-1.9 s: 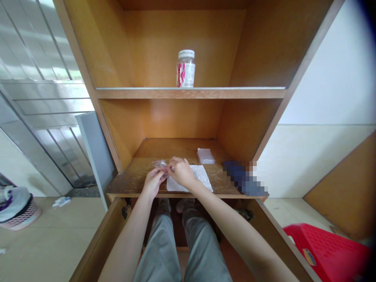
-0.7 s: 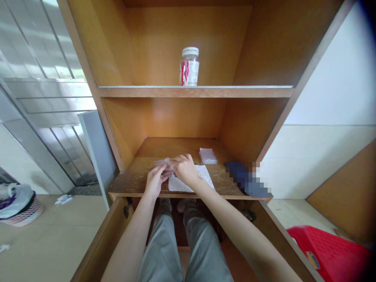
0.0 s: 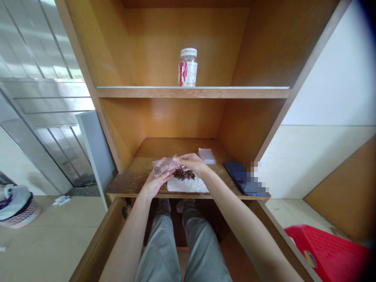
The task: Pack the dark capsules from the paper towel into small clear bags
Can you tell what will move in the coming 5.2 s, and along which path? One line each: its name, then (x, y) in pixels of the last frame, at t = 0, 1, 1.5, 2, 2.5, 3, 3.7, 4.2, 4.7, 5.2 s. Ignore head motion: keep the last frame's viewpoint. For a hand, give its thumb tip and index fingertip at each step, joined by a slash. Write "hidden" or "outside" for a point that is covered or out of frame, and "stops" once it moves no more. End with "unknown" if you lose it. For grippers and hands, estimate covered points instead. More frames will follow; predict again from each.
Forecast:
small clear zip bag: (166, 164) (168, 167) (178, 166) (182, 166) (174, 169) (173, 164) (176, 179) (175, 184) (176, 182) (177, 182)
left hand: (169, 174)/(167, 160) (167, 170)/(167, 162) (180, 168)/(179, 162) (185, 168)/(182, 162) (172, 172)/(171, 165) (171, 173)/(170, 162) (173, 173)/(174, 171) (172, 172)/(173, 172) (170, 169)/(172, 170) (170, 169)/(169, 171)
right hand: (175, 160)/(173, 163) (200, 160)/(195, 156) (202, 163)/(193, 159) (201, 162)/(193, 160) (197, 164)/(192, 164) (184, 166)/(184, 167) (182, 168)/(181, 165) (179, 171)/(179, 172) (182, 170)/(182, 173) (184, 169)/(184, 172)

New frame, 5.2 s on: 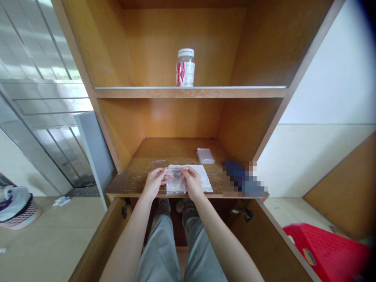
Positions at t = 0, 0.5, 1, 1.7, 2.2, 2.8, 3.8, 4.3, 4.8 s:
small clear zip bag: (176, 182) (176, 184) (175, 185) (173, 188) (169, 184) (202, 151) (205, 155) stops
left hand: (168, 169)/(168, 171) (169, 171)/(169, 172) (171, 174)/(171, 174) (173, 175)/(172, 175) (168, 172)/(167, 173) (166, 169)/(169, 170) (164, 169)/(161, 164) (161, 168)/(162, 168) (157, 166)/(157, 165)
right hand: (183, 168)/(182, 171) (182, 169)/(182, 173) (179, 172)/(179, 175) (176, 174)/(176, 176) (175, 175)/(176, 172) (205, 152)/(205, 150) (204, 167)/(202, 160) (206, 167)/(204, 162) (207, 167)/(203, 162)

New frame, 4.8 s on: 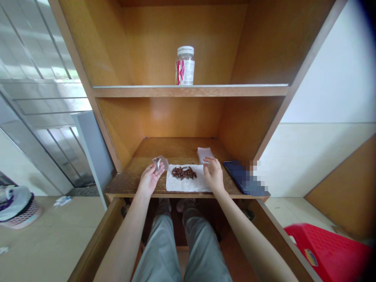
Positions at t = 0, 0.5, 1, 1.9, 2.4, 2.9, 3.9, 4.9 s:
small clear zip bag: (160, 164) (163, 166) (168, 166) (163, 166) stops
left hand: (157, 166)/(156, 165) (158, 169)/(156, 165) (160, 166)/(159, 162) (164, 168)/(166, 168) (163, 169)/(165, 168) (165, 169)/(166, 169) (168, 171)/(167, 171) (163, 172)/(161, 159)
right hand: (207, 166)/(203, 162) (181, 168)/(181, 166) (178, 167)/(178, 163) (169, 170)/(163, 168) (168, 171)/(166, 168) (167, 169)/(166, 171) (171, 169)/(166, 167) (173, 162)/(171, 162)

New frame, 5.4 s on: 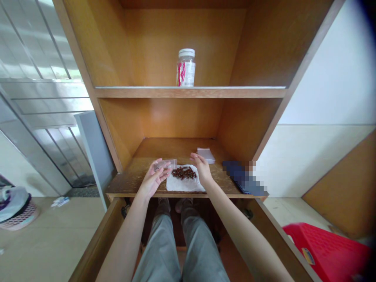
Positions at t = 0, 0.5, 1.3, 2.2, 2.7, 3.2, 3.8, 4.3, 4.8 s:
small clear zip bag: (166, 165) (175, 165) (184, 165) (190, 161) (179, 161) (170, 165) (176, 163) (174, 177) (173, 180)
left hand: (163, 169)/(162, 161) (173, 168)/(171, 160) (185, 168)/(182, 159) (195, 168)/(192, 156) (178, 163)/(175, 155) (166, 168)/(165, 158) (169, 169)/(169, 161) (171, 170)/(172, 169) (169, 169)/(169, 169)
right hand: (194, 156)/(191, 155) (201, 161)/(195, 159) (201, 160)/(193, 159) (201, 160)/(192, 158) (199, 162)/(193, 159) (184, 168)/(181, 170) (185, 162)/(185, 163) (175, 170)/(176, 167) (179, 169)/(179, 171)

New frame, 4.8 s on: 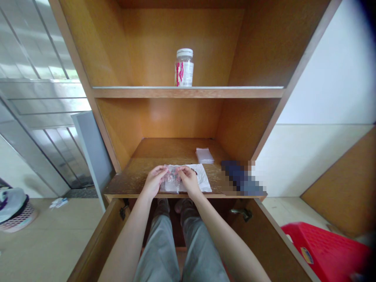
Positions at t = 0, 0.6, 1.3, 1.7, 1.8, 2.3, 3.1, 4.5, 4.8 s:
small clear zip bag: (172, 180) (174, 181) (172, 186) (172, 180) (172, 179) (171, 174) (202, 155) stops
right hand: (178, 170)/(178, 172) (181, 169)/(179, 173) (176, 174)/(176, 175) (178, 171)/(179, 170) (178, 172)/(178, 170) (177, 172)/(173, 170) (206, 152)/(205, 148) (209, 167)/(207, 170) (209, 168)/(206, 171)

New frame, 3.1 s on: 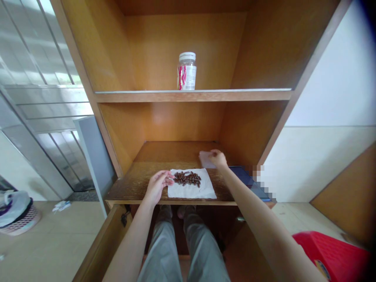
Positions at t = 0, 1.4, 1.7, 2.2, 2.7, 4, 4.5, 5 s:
small clear zip bag: (206, 159) (209, 159) (209, 159) (209, 159) (209, 159) (208, 149) (181, 159) (172, 166)
right hand: (210, 156)/(209, 152) (213, 172)/(211, 176) stops

